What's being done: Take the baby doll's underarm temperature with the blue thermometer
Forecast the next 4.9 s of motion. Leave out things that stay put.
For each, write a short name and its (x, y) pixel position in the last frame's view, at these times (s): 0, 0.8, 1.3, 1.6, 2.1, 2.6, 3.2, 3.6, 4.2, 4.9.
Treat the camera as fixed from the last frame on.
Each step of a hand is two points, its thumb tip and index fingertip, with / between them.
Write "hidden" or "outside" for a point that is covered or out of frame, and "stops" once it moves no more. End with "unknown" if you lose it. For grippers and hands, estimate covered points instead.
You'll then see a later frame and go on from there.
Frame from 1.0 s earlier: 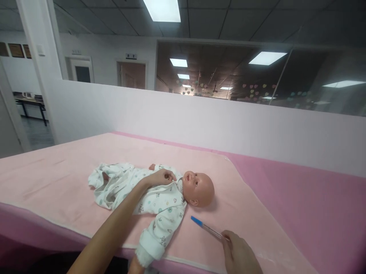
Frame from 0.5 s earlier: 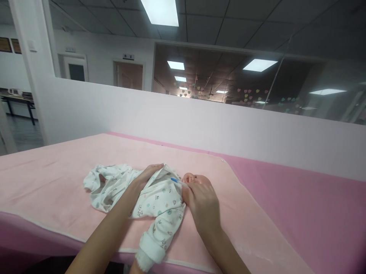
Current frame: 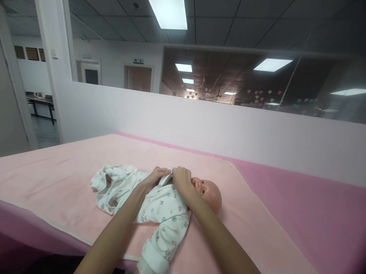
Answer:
right hand: (177, 174)/(174, 175) (208, 176)/(202, 179) (221, 178)/(213, 177) (215, 180)/(207, 182) (220, 177)/(212, 178) (220, 177)/(214, 176) (217, 178)/(210, 180) (218, 177)/(211, 180) (213, 180)/(207, 183) (216, 178)/(206, 182)

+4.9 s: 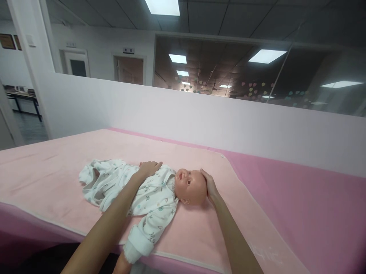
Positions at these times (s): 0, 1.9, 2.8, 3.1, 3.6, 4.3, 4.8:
blue-tipped glass thermometer: hidden hidden hidden (179, 155) (165, 156) (160, 156) (166, 152)
left hand: (161, 164)/(159, 170) (165, 166)/(166, 166) (160, 156)/(161, 162) (166, 173)/(167, 175) (150, 155)/(152, 154) (146, 152)/(147, 152) (161, 164)/(164, 157)
right hand: (202, 167)/(193, 171) (200, 168)/(197, 171) (175, 162)/(172, 166) (192, 150)/(189, 149) (178, 155)/(176, 153) (175, 160)/(174, 157) (186, 155)/(184, 153)

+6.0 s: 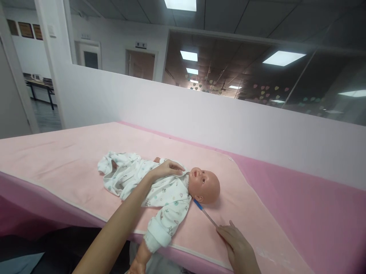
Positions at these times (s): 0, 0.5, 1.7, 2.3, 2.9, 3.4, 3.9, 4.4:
left hand: (182, 174)/(185, 171) (180, 169)/(183, 166) (179, 175)/(182, 174) (177, 178)/(182, 175) stops
right hand: (228, 235)/(215, 230) (193, 195)/(184, 190) (180, 179)/(179, 178) stops

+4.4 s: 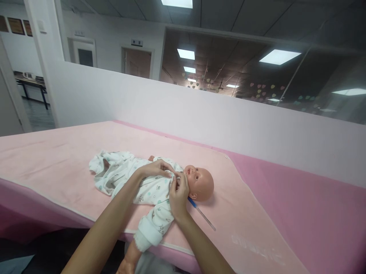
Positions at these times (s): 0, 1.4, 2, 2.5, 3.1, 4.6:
left hand: (171, 176)/(176, 174) (172, 173)/(173, 171) (163, 171)/(169, 168) (155, 175)/(159, 169) (156, 173)/(159, 168) (155, 180)/(161, 170)
right hand: (176, 177)/(173, 173) (173, 177)/(171, 174) (169, 181)/(161, 170) (162, 177)/(156, 173) stops

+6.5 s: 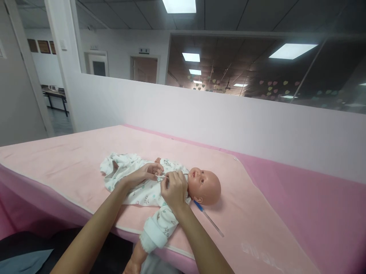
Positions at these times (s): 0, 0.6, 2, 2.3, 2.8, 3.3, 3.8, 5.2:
blue-tipped glass thermometer: (209, 218) (209, 218) (209, 218) (209, 218) (209, 218) (209, 218) (209, 218) (210, 177)
left hand: (158, 179)/(163, 172) (161, 177)/(166, 169) (147, 182)/(148, 180) (145, 181)/(147, 179) (143, 179)/(145, 179) (143, 176)/(145, 178) (148, 171)/(150, 166) (177, 162)/(177, 164)
right hand: (167, 177)/(165, 180) (171, 175)/(168, 175) (151, 176)/(151, 178) (150, 176)/(151, 179) (150, 175)/(151, 179) (150, 175)/(152, 178) (154, 175)/(152, 176) (229, 161)/(245, 184)

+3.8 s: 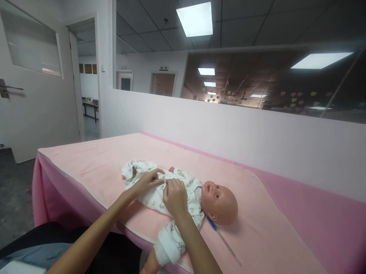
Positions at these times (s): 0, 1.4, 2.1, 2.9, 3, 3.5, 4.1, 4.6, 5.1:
blue-tipped glass thermometer: (224, 241) (226, 194) (228, 171) (222, 238) stops
white patterned doll onesie: (165, 195) (171, 194) (171, 194) (172, 198) stops
left hand: (163, 180)/(165, 176) (191, 174)/(191, 176) (191, 173)/(192, 174) (189, 192)/(192, 192) (189, 192)/(192, 192) (187, 188)/(189, 191) (191, 186)/(193, 190) (191, 188)/(194, 189) (190, 186)/(193, 186)
right hand: (168, 185)/(166, 186) (248, 179)/(267, 208) (242, 166)/(262, 187) (242, 237)/(244, 253) (240, 235)/(240, 245) (187, 191)/(182, 179) (191, 191)/(189, 181) (192, 190)/(189, 182) (193, 191)/(190, 185)

